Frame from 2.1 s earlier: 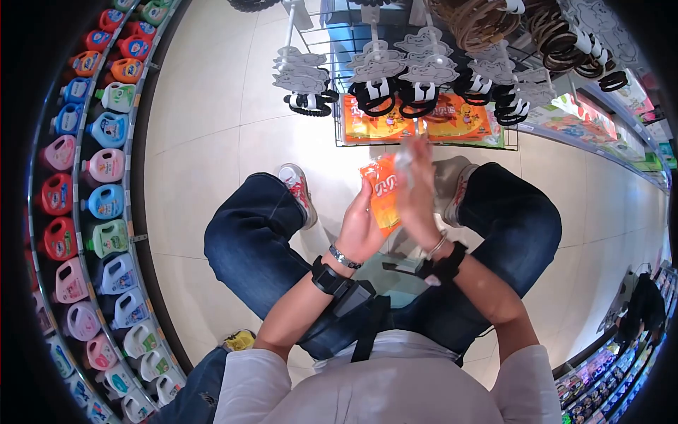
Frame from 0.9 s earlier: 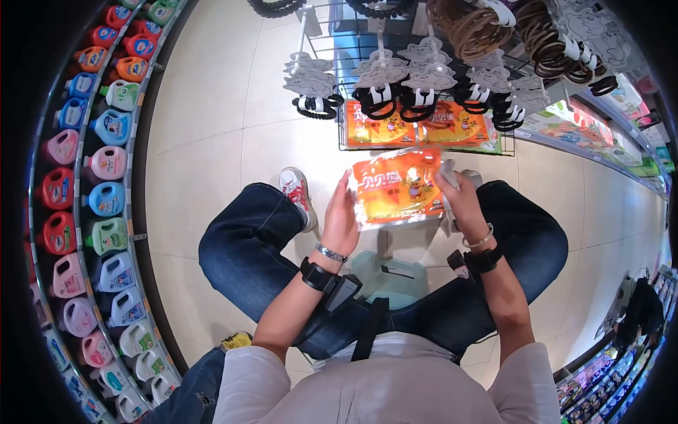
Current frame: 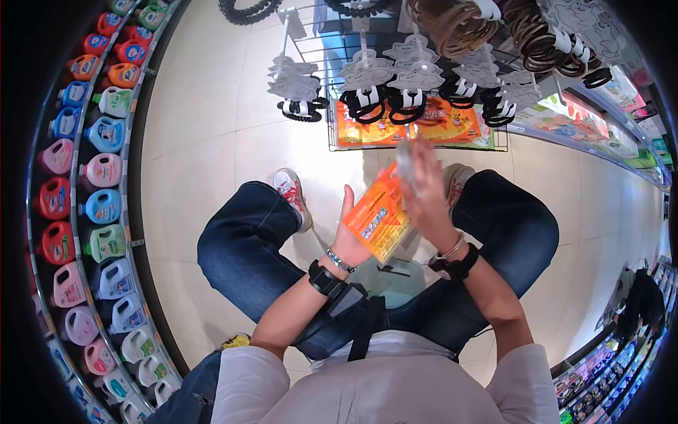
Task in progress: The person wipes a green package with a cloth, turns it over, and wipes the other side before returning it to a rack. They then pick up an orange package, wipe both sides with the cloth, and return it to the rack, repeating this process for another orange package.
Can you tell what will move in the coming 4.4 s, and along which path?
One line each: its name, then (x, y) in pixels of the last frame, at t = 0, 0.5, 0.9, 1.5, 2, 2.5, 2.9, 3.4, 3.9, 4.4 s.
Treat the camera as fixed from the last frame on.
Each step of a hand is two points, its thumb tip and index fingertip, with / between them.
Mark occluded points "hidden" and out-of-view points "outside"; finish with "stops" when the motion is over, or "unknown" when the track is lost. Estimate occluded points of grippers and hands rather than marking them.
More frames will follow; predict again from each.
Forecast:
orange plastic package: (381, 212) (394, 193) (385, 217) (379, 188) (432, 137) (441, 124) (448, 123) stops
orange plastic package: (371, 126) (371, 126) (371, 126) (371, 126) (371, 126) (371, 126) (371, 126) (375, 128) (396, 153) (374, 195)
white wiping cloth: (406, 166) (363, 237) (414, 214) (386, 251) (475, 172) (487, 130) (481, 140) (472, 155) (461, 173) (461, 152)
left hand: (345, 186)/(386, 176) (342, 201)/(381, 194) (362, 199)/(394, 182) (345, 180)/(365, 155) (349, 178)/(350, 165) (356, 181)/(356, 168) (356, 186)/(354, 169) (345, 190)/(346, 172) (336, 179)/(358, 176) (344, 183)/(367, 180)
right hand: (404, 185)/(420, 148) (372, 256)/(365, 206) (428, 232)/(412, 191) (402, 260)/(392, 226) (471, 151)/(466, 148) (471, 133)/(485, 131) (402, 125)/(406, 122) (405, 131)/(411, 118) (439, 154)/(438, 155) (454, 161)/(467, 133)

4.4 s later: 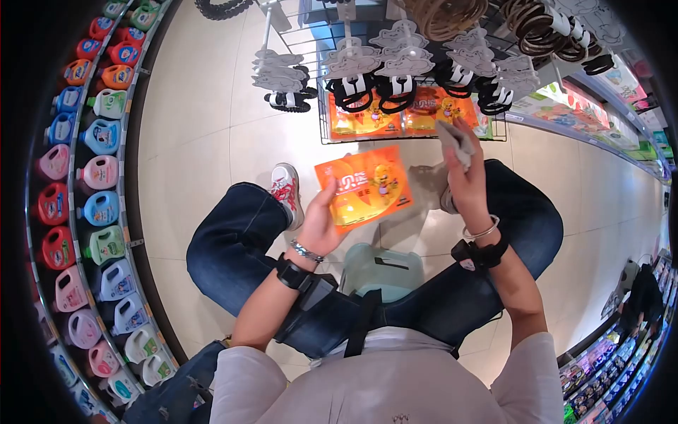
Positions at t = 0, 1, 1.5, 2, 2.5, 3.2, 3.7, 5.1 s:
orange plastic package: (364, 188) (371, 179) (363, 177) (372, 160) (345, 178) (355, 183) (347, 175) (334, 185)
white wiping cloth: (454, 141) (401, 158) (375, 167) (335, 199) (371, 144) (391, 133) (348, 200) (376, 221)
left hand: (332, 176)/(357, 173) (317, 164)/(352, 158) (362, 174)/(355, 155) (311, 174)/(342, 158) (316, 160)/(359, 148) (329, 166)/(369, 158) (320, 172)/(359, 162) (321, 173)/(360, 161)
right hand: (446, 150)/(460, 121) (425, 155)/(391, 154) (374, 174)/(360, 163) (334, 229)/(317, 189) (360, 165)/(371, 121) (380, 151)/(389, 120) (365, 205)/(351, 196) (383, 213)/(359, 194)

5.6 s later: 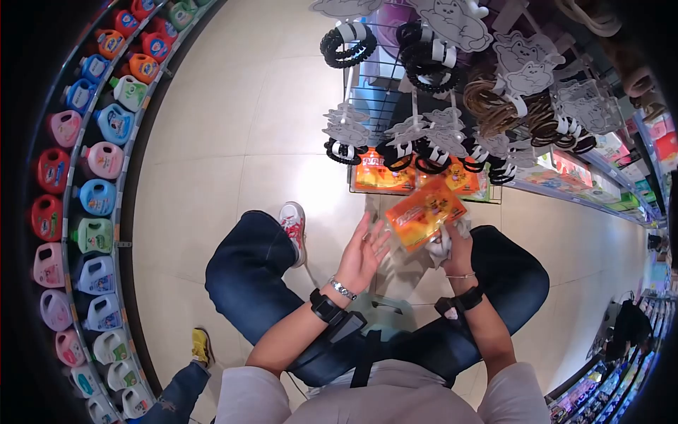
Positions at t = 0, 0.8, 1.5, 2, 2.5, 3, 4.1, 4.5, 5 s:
orange plastic package: (425, 213) (453, 179) stops
orange plastic package: (383, 174) (383, 174) (383, 174) (383, 174) (383, 174) (387, 176) (405, 246) (407, 230) (423, 234)
white wiping cloth: (442, 244) (483, 196) hidden hidden (438, 186) (438, 187) (437, 237) (383, 269) (380, 251)
left hand: (364, 226)/(369, 213) (360, 227)/(365, 214) (359, 226)/(365, 212) (354, 229)/(358, 213) (355, 230)/(359, 215) (354, 230)/(358, 215) (371, 237)/(396, 231) (364, 233)/(390, 230) (375, 239)/(393, 227)
right hand: (447, 222)/(448, 217) (473, 189)/(472, 188) (419, 172)/(423, 166) (424, 176)/(427, 170) (439, 176)/(443, 170) (429, 162)/(437, 159) (428, 241)/(447, 212) (379, 286)/(381, 252) (378, 263)/(371, 236)

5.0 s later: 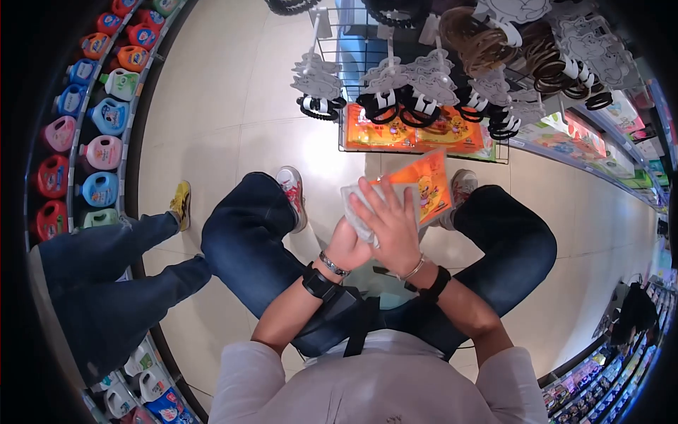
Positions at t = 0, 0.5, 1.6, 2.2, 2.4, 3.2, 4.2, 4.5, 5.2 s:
orange plastic package: (413, 193) (396, 199) (363, 207) (369, 199) (379, 211) (357, 207) (452, 134) stops
white wiping cloth: (366, 212) (419, 236) (388, 195) (351, 219) (363, 235) (439, 239) (496, 152) (479, 137) (460, 155)
left hand: (361, 200)/(382, 186) (344, 184)/(368, 171) (345, 195)/(376, 183) (350, 202)/(381, 191) (362, 208)/(387, 196) (347, 191)/(369, 171) (340, 189)/(346, 171) (340, 190)/(346, 172) (337, 182)/(342, 165)
right hand: (365, 226)/(355, 196) (449, 197)/(420, 182) (380, 208)/(377, 176) (340, 243)/(340, 204) (358, 258)/(342, 229) (423, 246)/(425, 224) (488, 119)/(486, 122) (470, 138)/(479, 135) (390, 130)/(393, 120)

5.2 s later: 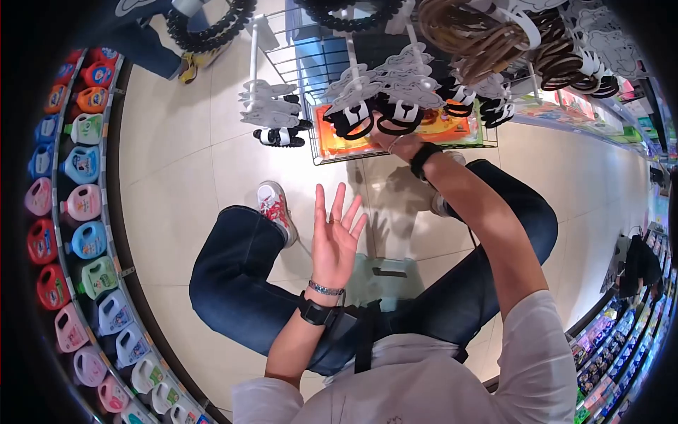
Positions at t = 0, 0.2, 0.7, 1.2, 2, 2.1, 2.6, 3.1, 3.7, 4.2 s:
orange plastic package: (352, 135) (355, 136) (389, 185) (389, 216) (386, 201) (381, 201) (389, 186) (387, 220) (366, 205) (362, 213)
white wiping cloth: (447, 150) (440, 159) (421, 188) (459, 170) (421, 173) (426, 184) (424, 203) (417, 175) (374, 243) (393, 236)
left hand: (318, 209)/(321, 185) (321, 207)/(324, 182) (346, 190)/(370, 189) (361, 212)/(377, 198) (345, 189)/(380, 176) (336, 188)/(370, 175) (334, 195)/(353, 182) (340, 198)/(392, 196) (335, 191)/(365, 182) (336, 194)/(355, 186)
right hand: (366, 129)/(368, 118) (374, 125)/(376, 114) (408, 207)/(406, 166) (444, 175)/(459, 143) (412, 191)/(412, 163) (423, 183)/(417, 166) (411, 214)/(412, 195) (404, 203)/(411, 167) (381, 265)/(360, 246) (389, 231)/(384, 215)

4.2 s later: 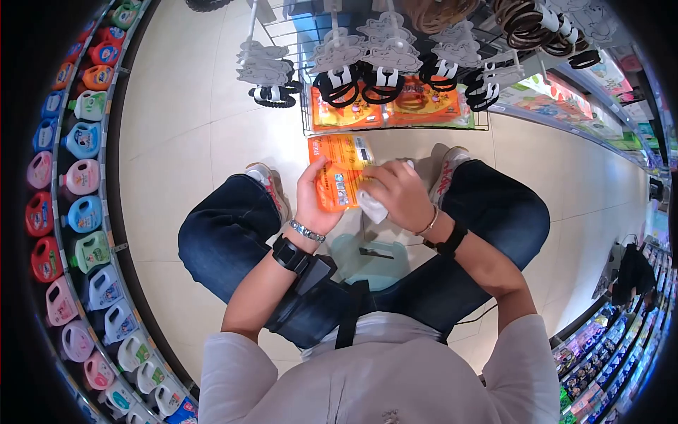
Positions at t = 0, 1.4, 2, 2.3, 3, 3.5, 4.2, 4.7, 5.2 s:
orange plastic package: (343, 172) (425, 101) stops
orange plastic package: (345, 109) (345, 109) (348, 118) (356, 169) (361, 168) (356, 168) (356, 165) (370, 156) (359, 173)
white wiping cloth: (375, 202) (359, 113) (380, 128) (396, 175) (400, 148) (403, 166) (424, 135) (356, 183) (394, 210)
left hand: (321, 157)/(340, 151) (310, 161)/(317, 143) (302, 152)/(319, 151) (331, 152)/(354, 148) (326, 156)/(353, 149) (326, 157)/(354, 147) (327, 156)/(354, 147) (323, 153)/(351, 152) (308, 161)/(339, 151)
right hand: (371, 197)/(367, 180) (357, 115)/(354, 89) (386, 140)/(385, 123) (395, 188)/(392, 157) (411, 132)/(402, 127) (420, 132)/(393, 136) (418, 138)/(409, 128) (345, 213)/(334, 177) (412, 153)/(383, 155)

